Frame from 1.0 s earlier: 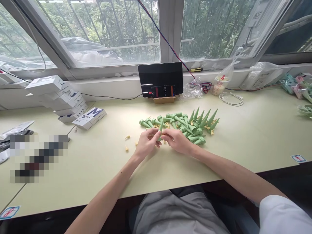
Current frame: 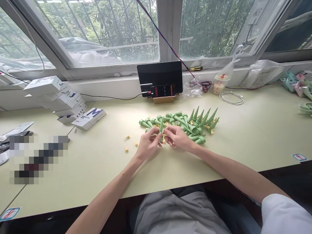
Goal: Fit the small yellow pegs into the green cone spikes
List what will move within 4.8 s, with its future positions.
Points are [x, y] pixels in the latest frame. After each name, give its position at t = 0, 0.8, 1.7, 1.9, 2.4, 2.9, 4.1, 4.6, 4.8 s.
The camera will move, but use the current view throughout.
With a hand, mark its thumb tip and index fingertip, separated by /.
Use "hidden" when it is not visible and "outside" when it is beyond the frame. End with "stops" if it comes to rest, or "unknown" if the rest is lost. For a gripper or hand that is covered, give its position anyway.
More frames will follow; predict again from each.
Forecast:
right hand: [163, 130]/[165, 136] [161, 134]/[166, 141] [163, 136]/[168, 143] [163, 137]/[169, 143] [161, 133]/[165, 140] [162, 132]/[167, 138] [165, 136]/[171, 141] stops

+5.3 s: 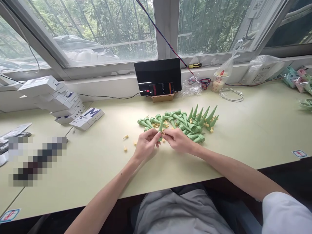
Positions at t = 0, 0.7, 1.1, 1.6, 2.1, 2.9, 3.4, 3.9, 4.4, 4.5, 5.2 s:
right hand: [163, 135]/[170, 141] [163, 134]/[170, 141] [163, 135]/[169, 141] [163, 134]/[170, 140] [163, 134]/[169, 140] [162, 134]/[164, 136] [162, 133]/[164, 135] [162, 133]/[166, 137] [161, 133]/[167, 136] [161, 132]/[167, 135] [162, 135]/[167, 138]

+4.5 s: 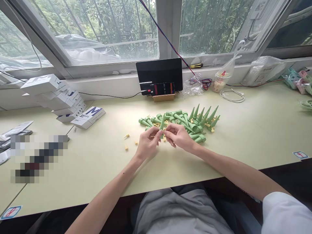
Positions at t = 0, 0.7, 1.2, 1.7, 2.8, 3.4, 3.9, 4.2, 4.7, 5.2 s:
right hand: [163, 132]/[168, 135] [164, 134]/[168, 138] [163, 132]/[168, 136] [164, 134]/[168, 137] [163, 135]/[168, 137] [164, 136]/[168, 140] [163, 136]/[168, 140] [164, 136]/[168, 140] [164, 133]/[167, 137] [168, 126]/[168, 130]

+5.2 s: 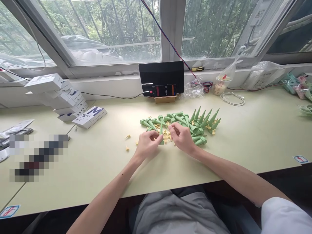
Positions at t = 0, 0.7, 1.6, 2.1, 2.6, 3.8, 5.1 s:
green cone spike: [161, 131] [161, 141] [160, 146] stops
right hand: [169, 127]/[169, 132] [169, 129]/[170, 135] [165, 138]/[168, 140] [165, 139]/[169, 141] [167, 139]/[169, 141] [162, 136]/[161, 137] [164, 131]/[164, 135]

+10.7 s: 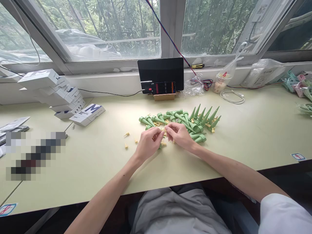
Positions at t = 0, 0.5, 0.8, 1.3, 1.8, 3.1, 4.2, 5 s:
green cone spike: [160, 146] [160, 146] [160, 146] [160, 146] [160, 146] [156, 129] [154, 128] [153, 127]
left hand: [163, 132]/[162, 139] [164, 133]/[162, 140] [164, 133]/[162, 140] [164, 133]/[162, 140] [161, 130]/[158, 139] [158, 128]/[156, 125] [157, 125]/[153, 125] [157, 126]/[153, 124]

